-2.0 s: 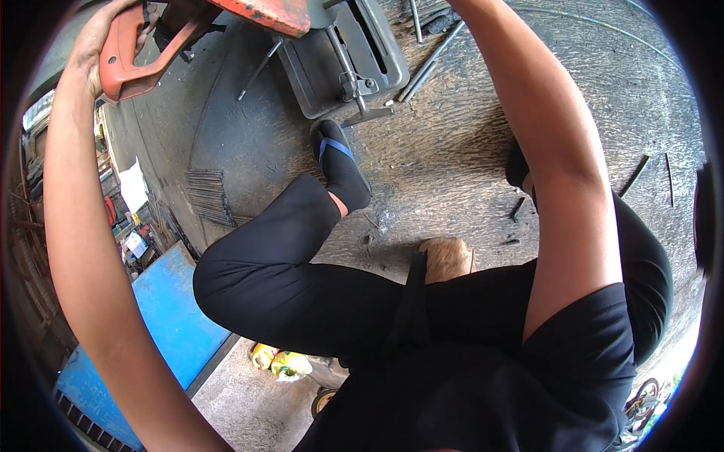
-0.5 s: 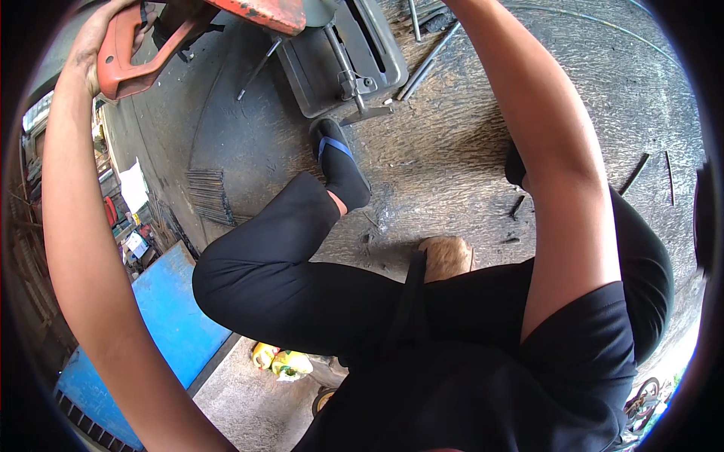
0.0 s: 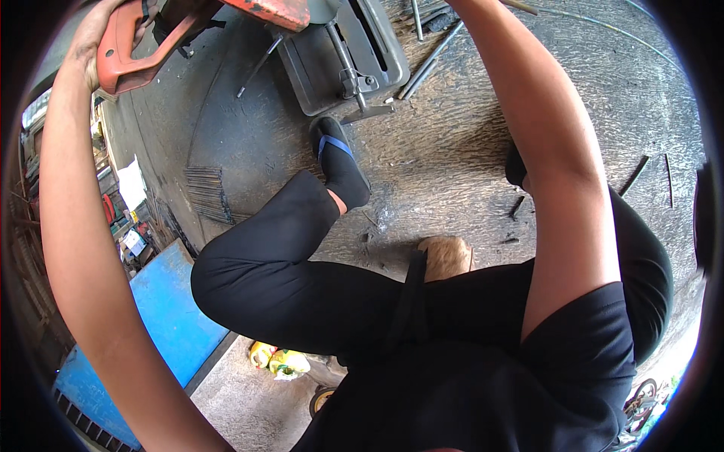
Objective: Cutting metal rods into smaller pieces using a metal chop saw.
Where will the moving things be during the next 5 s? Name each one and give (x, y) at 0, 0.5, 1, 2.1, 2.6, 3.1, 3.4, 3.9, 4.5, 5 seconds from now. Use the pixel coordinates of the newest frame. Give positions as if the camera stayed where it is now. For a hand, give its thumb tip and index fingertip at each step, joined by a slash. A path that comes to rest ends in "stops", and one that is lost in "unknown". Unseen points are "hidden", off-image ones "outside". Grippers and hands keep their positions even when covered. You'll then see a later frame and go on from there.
red metal chop saw: (277, 26) (277, 25) (276, 24) (276, 24) outside (169, 10) stops
short metal rod: (514, 4) (516, 3) hidden hidden outside hidden hidden hidden (37, 195) hidden

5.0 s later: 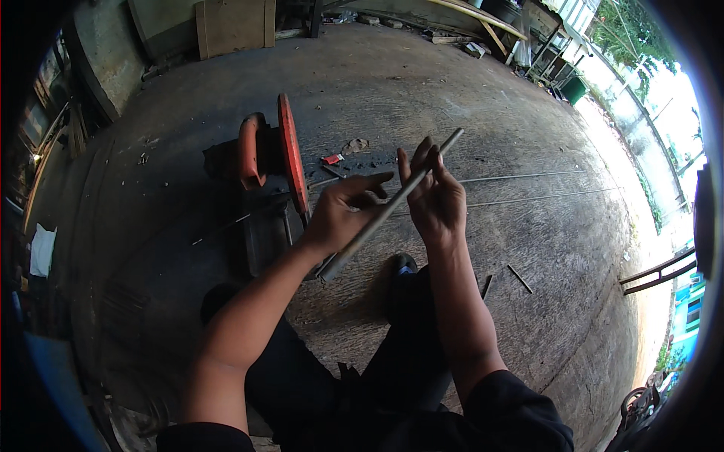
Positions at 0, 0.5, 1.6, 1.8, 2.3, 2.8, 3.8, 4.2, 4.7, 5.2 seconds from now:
short metal rod: (402, 194) (368, 155) (348, 145) (350, 146) (358, 147) (352, 148) (213, 212) (123, 314) (156, 345) (192, 346)
left hand: (387, 205)/(387, 183) (368, 163)/(369, 154) (317, 140)/(321, 142) (313, 141)/(317, 142) (315, 142)/(319, 144) (333, 152)/(335, 150) (220, 229)/(214, 226) (121, 307)/(122, 308) (152, 348)/(153, 348) (177, 363)/(175, 364)
right hand: (441, 157)/(436, 151) (413, 151)/(408, 133) (372, 149)/(367, 128) (370, 149)/(360, 134) (370, 149)/(359, 136) (385, 144)/(370, 137) (233, 238)/(230, 229) (130, 322)/(129, 314) (161, 347)/(161, 340) (189, 347)/(190, 341)

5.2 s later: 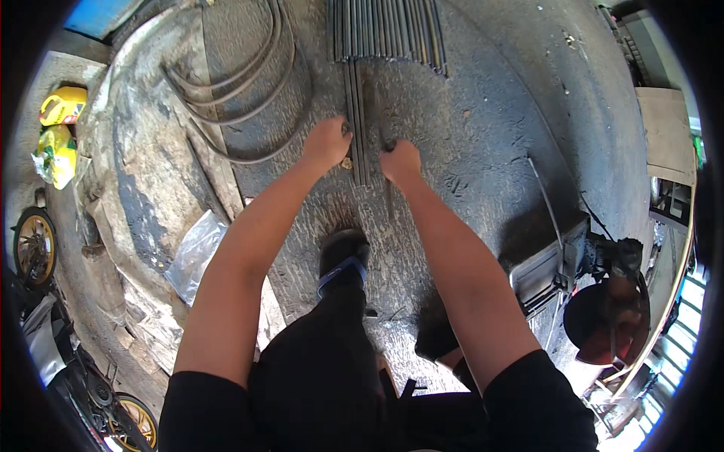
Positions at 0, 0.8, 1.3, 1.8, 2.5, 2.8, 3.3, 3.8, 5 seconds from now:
red metal chop saw: (605, 303) (605, 303) (605, 303) (605, 303) (605, 303) (605, 303) (601, 314) (591, 290) (597, 281)
short metal rod: (387, 158) (370, 125) (370, 125) (370, 126) hidden hidden hidden hidden hidden
long thin metal rod: (532, 402) (532, 402) (532, 402) (532, 402) (532, 402) (532, 402) (532, 402) (532, 402) (541, 366)
left hand: (349, 135)/(341, 124) (361, 136)/(360, 120) (362, 135)/(360, 119) (362, 135)/(361, 121) (382, 154)/(388, 129) (558, 226)/(577, 203) (623, 377)/(636, 367) (630, 338)/(634, 329) (655, 322)/(653, 317)
right hand: (385, 156)/(392, 153) (372, 133)/(378, 121) (373, 134)/(379, 119) (372, 135)/(378, 120) (432, 165)/(445, 149) (543, 266)/(553, 254) (550, 332)/(550, 323) (545, 353)/(545, 344) (539, 322)/(536, 322)

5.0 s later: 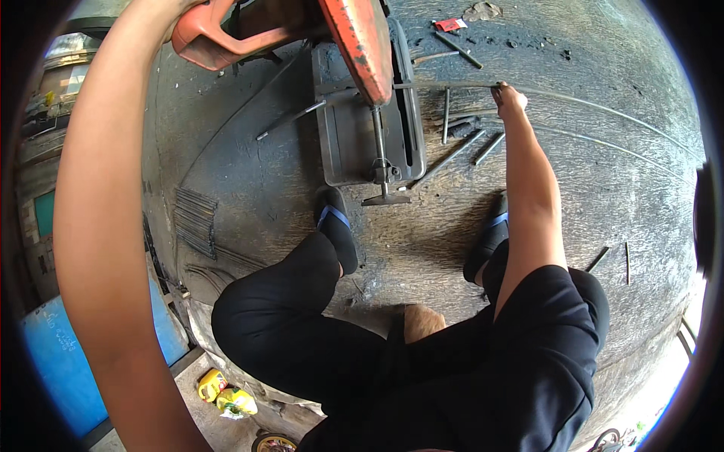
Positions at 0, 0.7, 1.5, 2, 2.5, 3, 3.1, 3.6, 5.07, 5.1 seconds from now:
red metal chop saw: (339, 51) (347, 45) (355, 44) (361, 30) (394, 35) stops
short metal rod: (291, 119) (291, 119) (291, 119) (291, 119) (291, 119) (279, 137) (281, 139) (301, 118) (321, 99) (322, 99)
long thin metal rod: (566, 98) (537, 93) (511, 86) (499, 90) (467, 81) stops
left hand: outside outside outside outside (281, 127)/(277, 119) (281, 141)/(280, 135) (282, 145)/(280, 139) (307, 122)/(308, 109) (304, 110)/(305, 101) (304, 110)/(305, 101)
right hand: (502, 81)/(502, 84) (441, 82)/(446, 84) (458, 75)/(460, 80) (451, 85)/(449, 86) (427, 114)/(428, 110) (395, 120)/(398, 116) (393, 123)/(397, 119) (452, 82)/(452, 82) (400, 92)/(396, 86) (402, 93)/(399, 86)

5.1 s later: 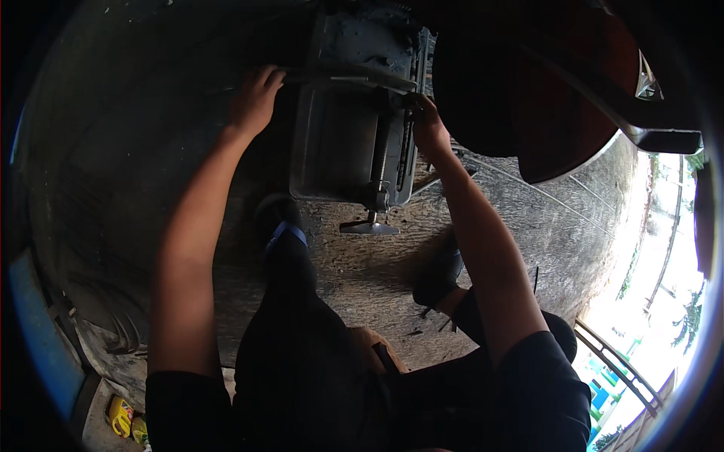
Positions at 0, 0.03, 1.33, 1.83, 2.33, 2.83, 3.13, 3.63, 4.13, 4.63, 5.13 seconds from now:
short metal rod: (317, 78) (318, 78) (327, 82) (325, 80) (340, 81) stops
long thin metal rod: (579, 183) (579, 183) (428, 101) (426, 101) (428, 98) (570, 163) (570, 165) (574, 165) (586, 169) (588, 169) (586, 178)
left hand: (278, 84)/(285, 71) (278, 84)/(284, 72) (278, 83)/(276, 82) (277, 76)/(275, 77) (280, 78)/(278, 77) (274, 80)/(272, 79) (275, 80)/(271, 79) (276, 80)/(270, 80) (277, 81)/(272, 80) stops
right hand: (411, 106)/(405, 96) (412, 108)/(407, 97) (447, 106)/(447, 100) (435, 112)/(443, 92) (433, 104)/(441, 100) (479, 112)/(471, 111) (490, 116)/(481, 113) (509, 110)/(504, 106) (456, 102)/(452, 102) (456, 104)/(451, 104) (474, 109)/(469, 107)

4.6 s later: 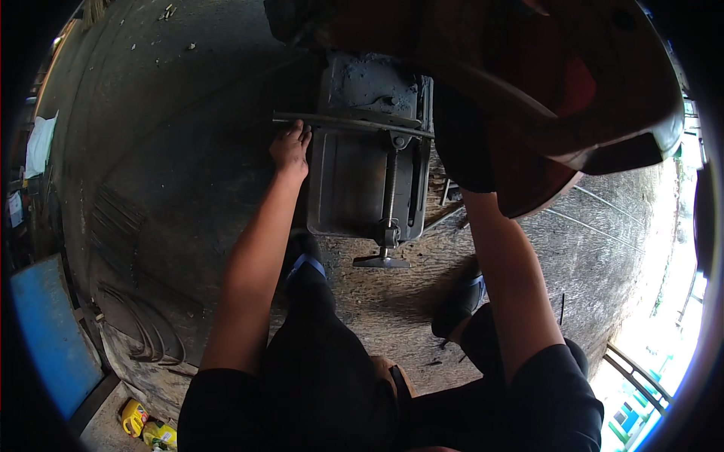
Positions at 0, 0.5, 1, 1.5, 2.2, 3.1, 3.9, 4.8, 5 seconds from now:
red metal chop saw: (475, 85) (475, 85) (489, 84) (481, 101) (321, 206) (431, 142) (422, 149) (428, 144) (432, 142)
short metal rod: (348, 125) (348, 125) (348, 126) (351, 124) (338, 110) hidden hidden (230, 180) (239, 259)
left hand: (299, 123)/(295, 121) (297, 123)/(295, 120) (297, 122)/(295, 121) (301, 121)/(297, 120) (307, 118)/(305, 119) (282, 129)/(284, 119) (284, 122)/(293, 106) (167, 183)/(175, 178) (127, 181)/(140, 179)
right hand: (467, 136)/(463, 135) (484, 139)/(479, 138) (558, 88)/(550, 86) (514, 70)/(492, 69) (436, 256)/(413, 238) (346, 284)/(356, 285) (355, 275)/(358, 273) (344, 267)/(345, 245) (351, 263)/(352, 245)

